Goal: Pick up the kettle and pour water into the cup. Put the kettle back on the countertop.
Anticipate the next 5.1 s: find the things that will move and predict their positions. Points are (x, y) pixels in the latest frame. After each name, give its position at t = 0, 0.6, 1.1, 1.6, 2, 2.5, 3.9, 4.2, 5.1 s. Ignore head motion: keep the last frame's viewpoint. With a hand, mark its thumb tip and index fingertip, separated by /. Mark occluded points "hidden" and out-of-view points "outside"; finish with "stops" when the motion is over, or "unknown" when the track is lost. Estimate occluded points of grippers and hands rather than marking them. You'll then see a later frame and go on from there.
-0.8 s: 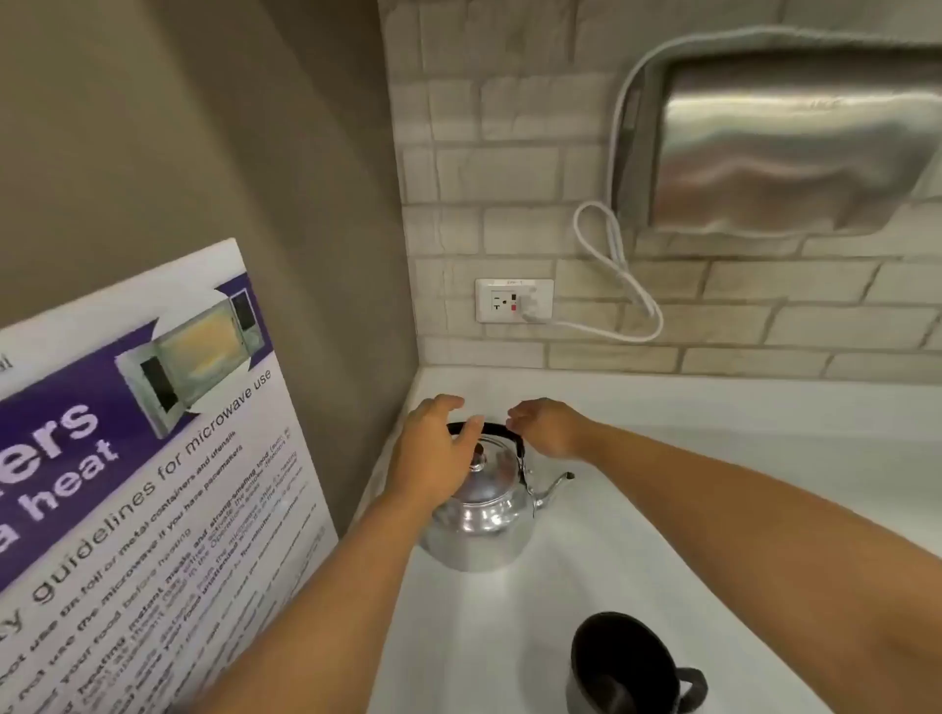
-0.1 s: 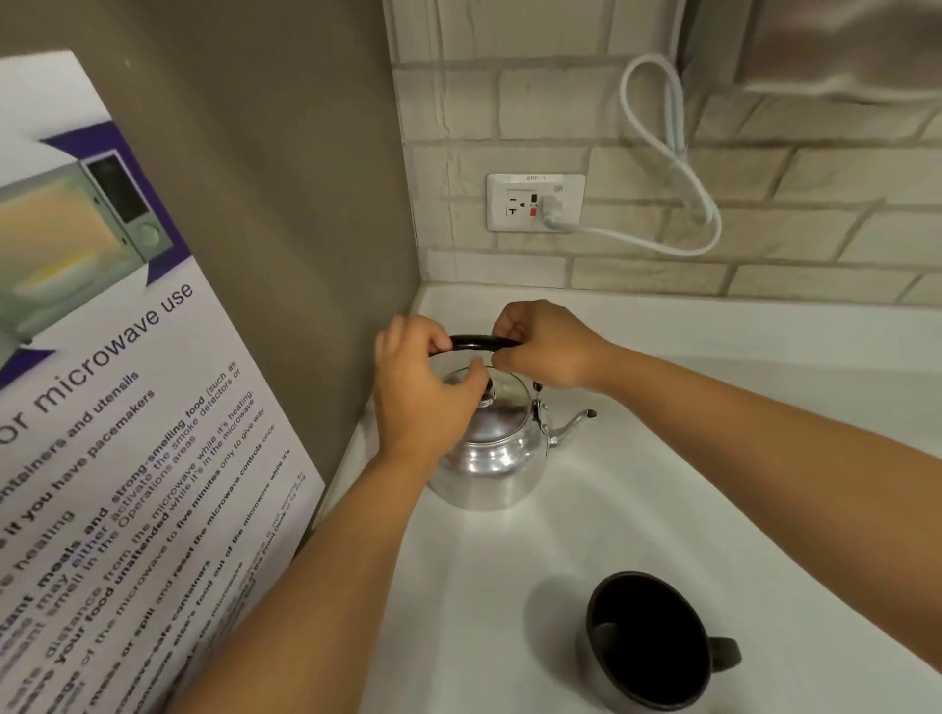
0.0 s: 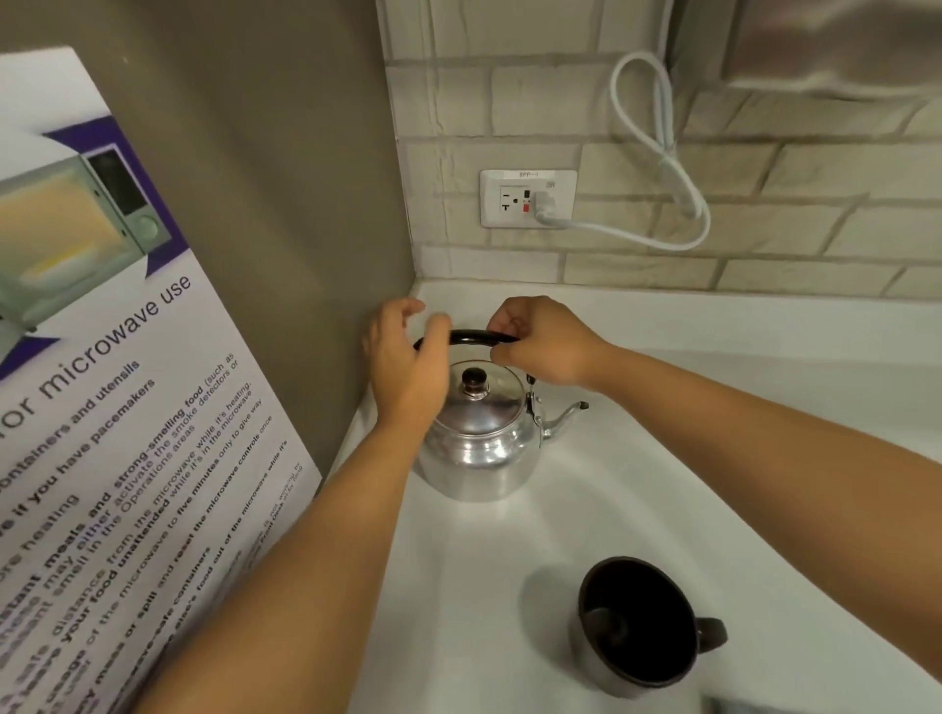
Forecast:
silver kettle with black handle: (478, 431) (468, 471) (457, 671) (476, 698) (472, 691) (471, 689) (471, 646) (463, 574) (486, 447)
left hand: (446, 316)/(437, 325) (423, 313)/(404, 357) (429, 384)/(400, 456) (497, 394)/(464, 470) (526, 387)/(499, 447) (547, 367)/(524, 427) (458, 372)/(429, 413) (424, 338)/(398, 380) (449, 334)/(430, 361)
right hand: (492, 354)/(487, 340) (660, 478)/(656, 502) (700, 579)/(700, 639) (713, 573)/(717, 635) (713, 573)/(718, 633) (711, 574)/(719, 631) (713, 567)/(720, 632) (654, 417)/(641, 452) (526, 357)/(534, 357)

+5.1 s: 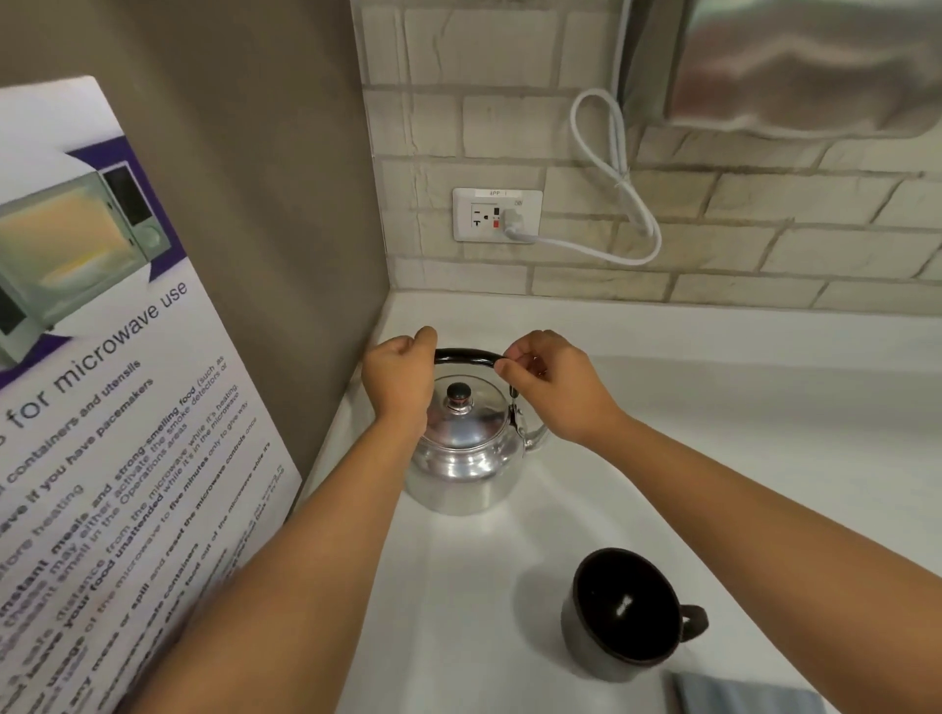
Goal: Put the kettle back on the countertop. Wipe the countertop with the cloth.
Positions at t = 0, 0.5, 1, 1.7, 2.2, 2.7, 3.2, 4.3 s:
gray folded cloth: (748, 699) (748, 699) (748, 699) (748, 699) (703, 585) (491, 701) (507, 550) outside
left hand: (427, 340)/(409, 366) (420, 347)/(431, 335) (422, 369)/(425, 376) (496, 643)/(481, 587) (478, 685)/(462, 608) (393, 687)/(401, 620) (387, 683)/(393, 613) (403, 685)/(395, 613)
right hand: (500, 361)/(507, 362) (506, 342)/(507, 363) (505, 359)/(503, 368) outside/(790, 676) (683, 642)/(672, 566) outside/(447, 685) (457, 581)/(481, 521) outside

